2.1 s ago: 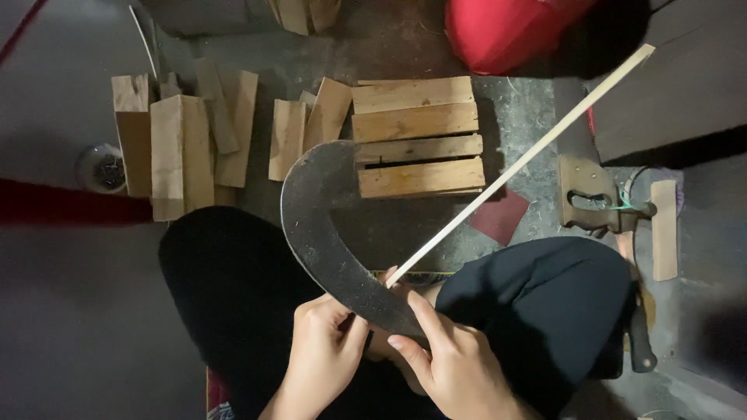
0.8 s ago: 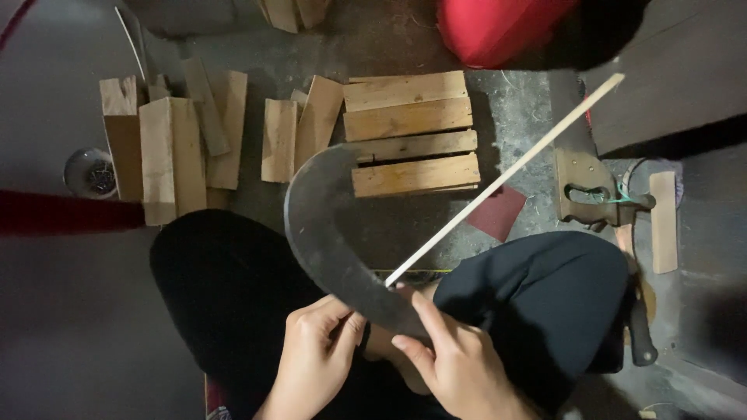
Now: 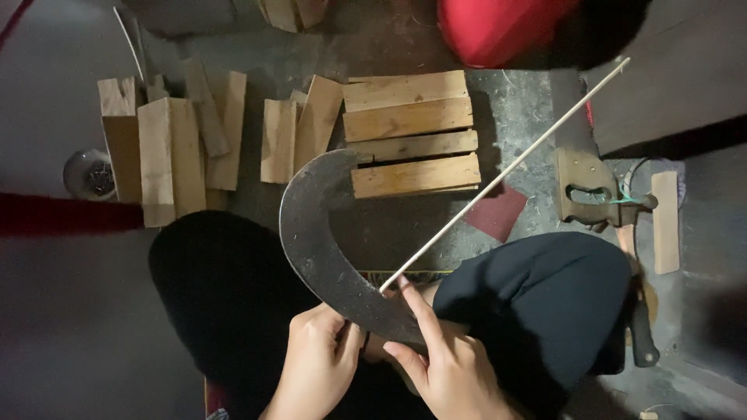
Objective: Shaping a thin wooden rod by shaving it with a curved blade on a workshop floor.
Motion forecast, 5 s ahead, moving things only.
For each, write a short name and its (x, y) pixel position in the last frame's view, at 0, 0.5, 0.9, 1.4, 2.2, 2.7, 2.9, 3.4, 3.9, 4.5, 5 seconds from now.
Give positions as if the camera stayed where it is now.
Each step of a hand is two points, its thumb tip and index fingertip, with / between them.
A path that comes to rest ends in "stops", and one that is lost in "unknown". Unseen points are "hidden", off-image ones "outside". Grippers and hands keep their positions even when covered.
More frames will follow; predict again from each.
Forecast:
curved sickle blade: (334, 278) (515, 204) (331, 283) (333, 261) (392, 257) (340, 271) (338, 271) (339, 273) (341, 273) (362, 269) (340, 284)
thin wooden rod: (469, 207) (437, 222) (467, 205) (433, 207) (420, 194) (492, 183) (484, 187) (488, 203) (476, 214) (478, 224) (470, 225)
left hand: (357, 328)/(367, 328) (351, 316)/(371, 307) (358, 326)/(362, 335) (347, 316)/(361, 315) (354, 284)/(357, 267) (367, 306)/(379, 281) (367, 308)/(379, 287) (364, 314)/(373, 301) (366, 315)/(372, 305) (369, 312)/(377, 302) (362, 319)/(371, 312)
right hand: (393, 344)/(414, 283) (501, 281)/(524, 245) (390, 349)/(407, 290) (395, 321)/(411, 271) (429, 337)/(431, 284) (389, 344)/(402, 282) (390, 340)/(403, 263) (390, 344)/(399, 275) (394, 339)/(404, 273) (411, 353)/(424, 286) (389, 352)/(399, 300)

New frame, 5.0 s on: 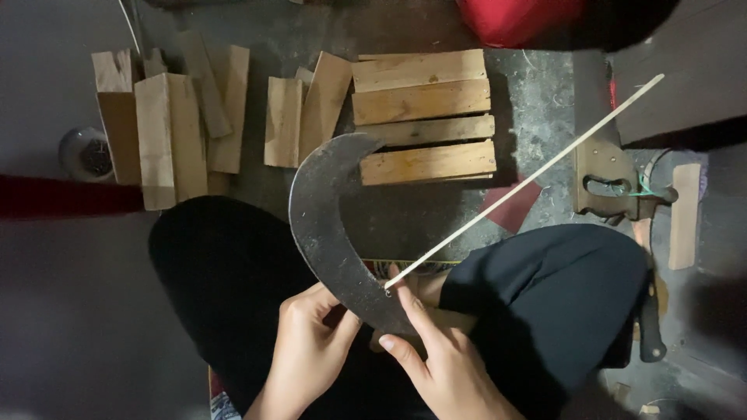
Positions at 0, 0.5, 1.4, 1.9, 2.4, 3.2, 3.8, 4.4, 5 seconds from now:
curved sickle blade: (344, 271) (548, 182) (336, 274) (541, 180) (366, 251) (320, 279) (341, 269) (405, 234) (419, 239)
thin wooden rod: (483, 215) (444, 202) (481, 210) (432, 217) (479, 188) (500, 199) (542, 221) (491, 204) (515, 199)
left hand: (367, 308)/(376, 301) (353, 289)/(362, 276) (352, 322)/(365, 308) (324, 314)/(336, 290) (357, 299)/(369, 279) (349, 318)/(361, 305) (356, 313)/(369, 301) (352, 300)/(367, 283) (358, 296)/(382, 276)
right hand: (393, 342)/(405, 289) (525, 290)/(543, 240) (387, 349)/(397, 295) (524, 262)/(551, 214) (413, 339)/(426, 266) (384, 351)/(384, 344) (399, 363)/(391, 325) (432, 328)/(419, 309) (439, 337)/(426, 310)

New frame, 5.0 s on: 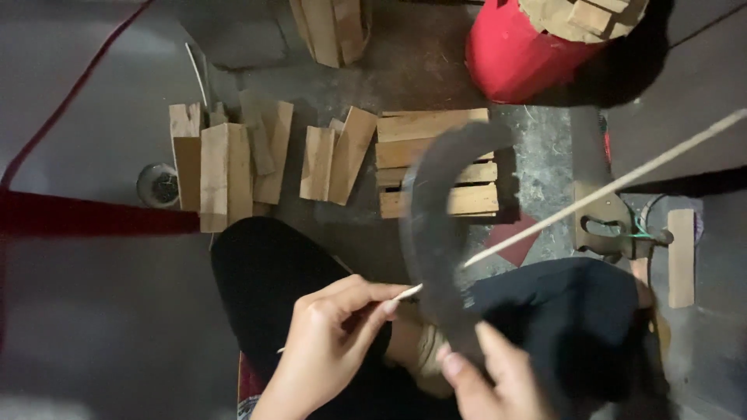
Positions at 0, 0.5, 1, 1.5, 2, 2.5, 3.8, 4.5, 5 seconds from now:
curved sickle blade: (437, 271) (411, 277) (418, 272) (449, 259) (486, 253) (389, 284) (392, 283) (405, 281) (400, 286)
thin wooden rod: (519, 236) (527, 244) (525, 241) (507, 236) (509, 245) (530, 248) (530, 249) (502, 253) (488, 224)
left hand: (382, 316)/(403, 299) (395, 313)/(410, 301) (391, 319)/(410, 304) (386, 315)/(406, 298) (395, 314)/(412, 300) (388, 329)/(406, 315) (388, 329)/(409, 313) (397, 324)/(408, 318) (403, 335)/(416, 316)
right hand: (454, 364)/(442, 338) (441, 367)/(432, 344) (446, 365)/(440, 358) (460, 356)/(453, 352) (479, 340)/(474, 345) (421, 377)/(413, 344) (425, 379)/(422, 366) (430, 370)/(427, 359) (427, 375)/(421, 345)

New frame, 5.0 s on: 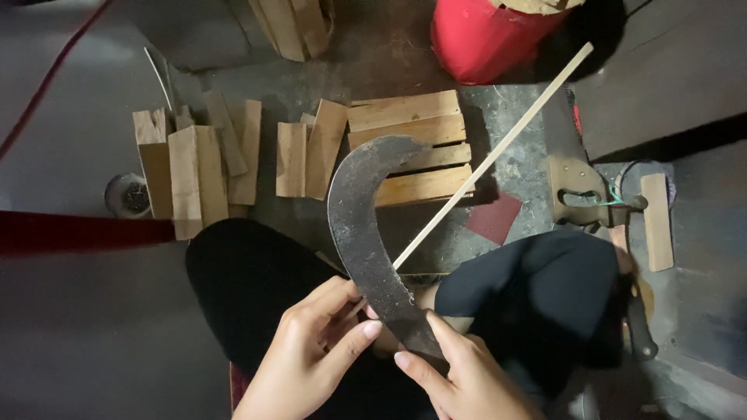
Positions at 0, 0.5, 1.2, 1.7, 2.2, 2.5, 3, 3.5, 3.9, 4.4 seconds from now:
thin wooden rod: (449, 204) (474, 201) (453, 211) (444, 215) (445, 217) (444, 218) (442, 219) (446, 216) (445, 219) (451, 217)
left hand: (374, 323)/(387, 303) (381, 308)/(389, 305) stops
right hand: (406, 361)/(400, 332) (398, 314)/(396, 306) (408, 299)/(400, 284) (404, 299)/(408, 295) (416, 269)/(407, 259) (415, 273)/(405, 260) (445, 276)/(406, 286) (446, 254)/(435, 249) (438, 285)/(422, 272) (407, 343)/(412, 329)

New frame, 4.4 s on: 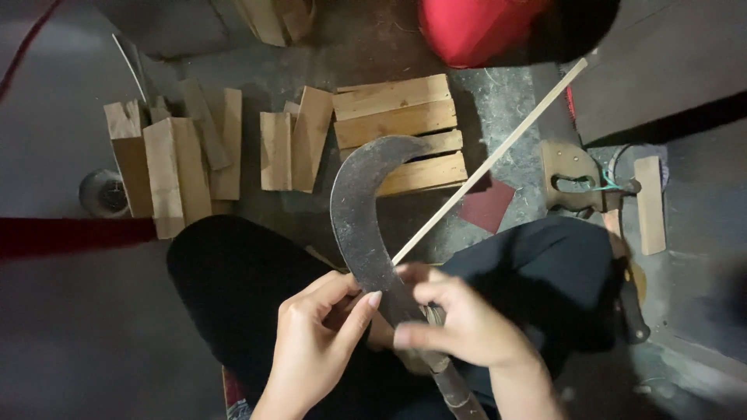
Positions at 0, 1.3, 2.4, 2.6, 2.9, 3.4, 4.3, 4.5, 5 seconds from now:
curved sickle blade: (375, 271) (453, 255) (363, 290) (360, 292) (381, 271) (424, 255) (382, 272) (491, 237) (505, 241)
thin wooden rod: (449, 204) (451, 210) (490, 241) (488, 243) (485, 240) (456, 250) (456, 249) (427, 245) (416, 246)
left hand: (373, 300)/(382, 289) (362, 299)/(375, 280) (364, 325)/(378, 306) (365, 323)/(378, 307) (369, 318)/(380, 308) (363, 315)/(373, 303) (354, 317)/(362, 311) (337, 317)/(345, 305) (338, 317)/(345, 304)
right hand: (405, 332)/(410, 318) (458, 332)/(440, 333) (389, 373)/(396, 303) (384, 368)/(396, 304) (402, 352)/(414, 307) (426, 331)/(429, 300) (406, 348)/(414, 311) (465, 301)/(464, 279) (477, 312)/(477, 283)

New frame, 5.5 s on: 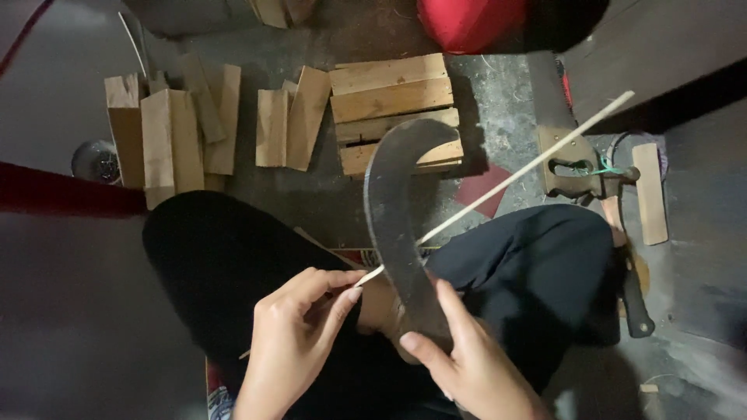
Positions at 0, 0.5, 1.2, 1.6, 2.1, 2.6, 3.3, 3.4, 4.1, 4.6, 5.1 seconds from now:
curved sickle blade: (402, 259) (368, 270) (362, 270) (499, 201) (395, 237) (359, 259) (347, 262) (393, 238) (414, 231) (352, 262) (356, 262)
thin wooden rod: (441, 228) (444, 248) (450, 240) (391, 240) (406, 245) (417, 242) (398, 245) (386, 252) (440, 247) (425, 238) (407, 256)
left hand: (355, 295)/(361, 282) (354, 309)/(366, 291) (352, 300)/(371, 282) (324, 288)/(337, 275) (329, 299)/(341, 285) (331, 302)/(342, 292) (327, 300)/(342, 286) (326, 299)/(340, 286) (338, 301)/(348, 283) (347, 305)/(360, 282) (337, 314)/(352, 301)
right hand: (413, 339)/(418, 277) (386, 356)/(400, 287) (387, 339)/(406, 290) (467, 275)/(477, 236) (401, 298)/(415, 273) (379, 330)/(401, 291) (364, 330)/(383, 268) (396, 304)/(415, 261) (429, 295)/(401, 243) (392, 338)/(391, 271) (392, 332)/(398, 263)

